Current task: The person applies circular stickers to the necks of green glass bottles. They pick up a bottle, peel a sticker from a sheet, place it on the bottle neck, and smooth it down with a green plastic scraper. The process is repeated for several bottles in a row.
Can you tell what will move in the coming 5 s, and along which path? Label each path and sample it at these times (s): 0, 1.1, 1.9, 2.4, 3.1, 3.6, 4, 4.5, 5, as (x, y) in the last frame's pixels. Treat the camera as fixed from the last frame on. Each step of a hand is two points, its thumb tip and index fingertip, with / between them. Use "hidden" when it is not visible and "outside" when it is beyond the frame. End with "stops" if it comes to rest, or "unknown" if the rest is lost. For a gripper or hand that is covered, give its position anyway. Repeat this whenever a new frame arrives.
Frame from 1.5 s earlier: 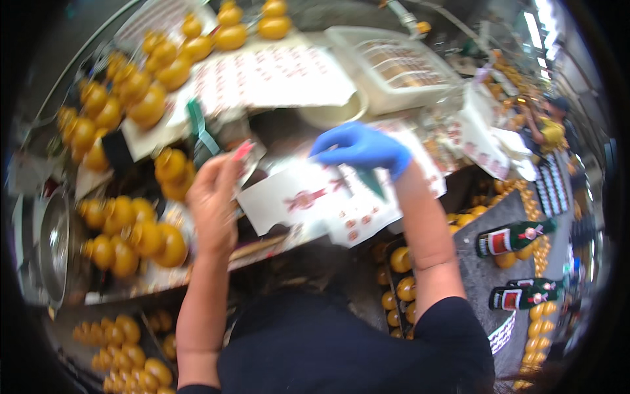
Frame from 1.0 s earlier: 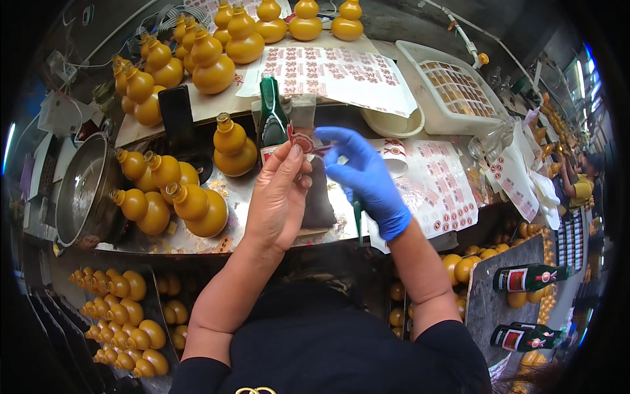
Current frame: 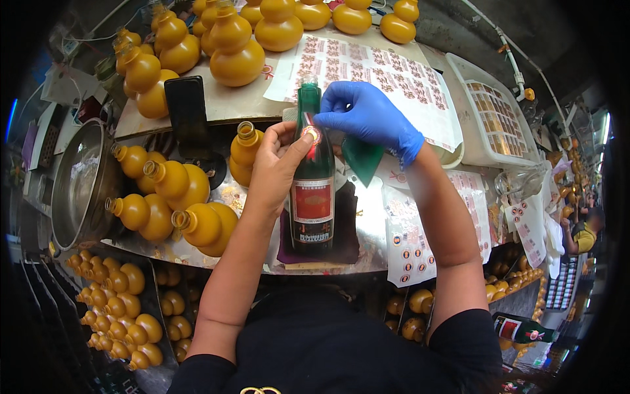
green plastic scraper: (361, 158) (356, 196) (322, 107) (358, 151) (347, 184) (356, 147) (357, 124) (359, 178) (346, 175)
left hand: (308, 134)/(301, 123) (309, 134)/(301, 126) (316, 140)/(304, 129) (312, 135)/(304, 127) (311, 136)/(304, 127) (310, 136)/(304, 128) (314, 137)/(304, 129) (325, 146)/(310, 131) (324, 145)/(313, 134)
right hand: (322, 118)/(324, 111) (342, 152)/(318, 123) (323, 116)/(317, 91) (354, 110)/(343, 110) (331, 152)/(316, 130) (366, 121)/(354, 122) (364, 111)/(361, 106) (330, 132)/(321, 145) (333, 133)/(332, 128)

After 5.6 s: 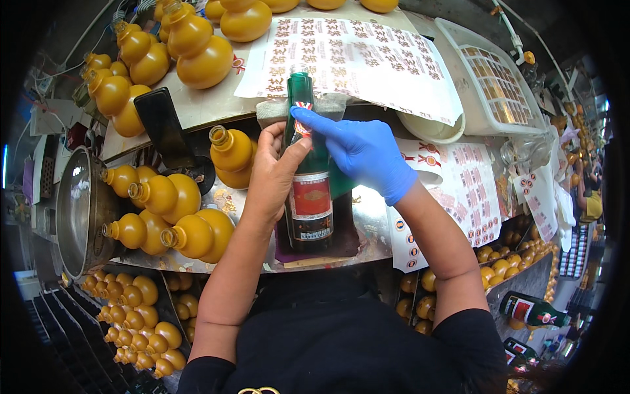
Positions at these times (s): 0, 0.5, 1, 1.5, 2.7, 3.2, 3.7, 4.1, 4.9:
green plastic scraper: (340, 181) (340, 180) (341, 181) (344, 108) (310, 102) (321, 161) (331, 127) (322, 116) (302, 95)
right hand: (332, 138)/(299, 112) (326, 137)/(298, 112) (321, 135)/(314, 114) (351, 101)/(342, 92) (310, 112)/(302, 87) (326, 174)/(319, 158) (336, 115)/(337, 104) (328, 112)/(331, 95) (301, 92)/(295, 88)

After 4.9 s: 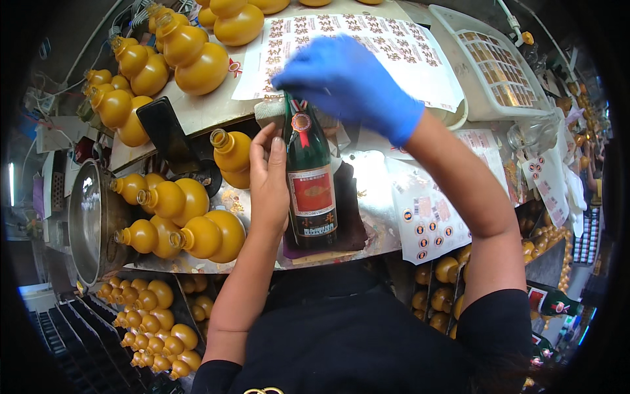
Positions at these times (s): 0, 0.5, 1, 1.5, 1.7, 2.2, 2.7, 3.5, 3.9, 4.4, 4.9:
green glass bottle with red label: (309, 167) (311, 166) (309, 167) (287, 188) (320, 225) outside outside hidden hidden hidden hidden
round medal sticker with red ribbon: (300, 122) (302, 118) (299, 122) (266, 131) (338, 226) hidden outside hidden hidden hidden hidden
green plastic scraper: (298, 92) (307, 130) (318, 89) (329, 140) (368, 251) outside outside outside (259, 320) (254, 320) (259, 360)
left hand: (284, 138)/(278, 124) (283, 144)/(294, 131) (300, 128)/(303, 128) (286, 152)/(272, 126) (322, 228)/(316, 172) (441, 343)/(482, 303) (442, 312)/(468, 286) (373, 370)/(391, 345) (173, 393)/(168, 390) outside outside
right hand: (297, 89)/(291, 85) (324, 140)/(316, 127) (321, 91)/(323, 75) (296, 82)/(309, 73) (346, 207)/(380, 174) unknown

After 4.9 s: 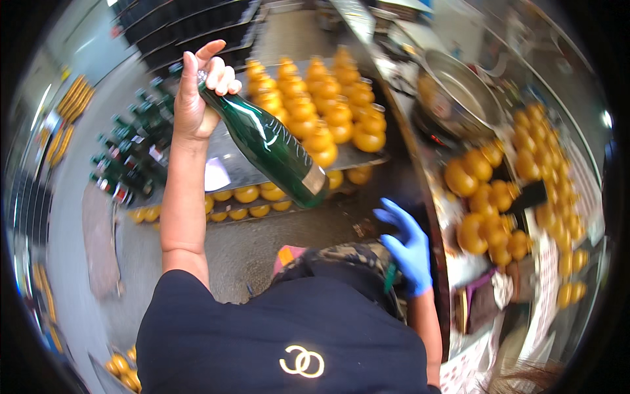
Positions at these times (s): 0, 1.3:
green plastic scraper: (390, 278) (449, 333)
green glass bottle with red label: (271, 146) (503, 292)
left hand: (185, 56)/(226, 41) (471, 309)/(508, 278)
right hand: (382, 238)/(390, 204) (481, 311)/(487, 312)

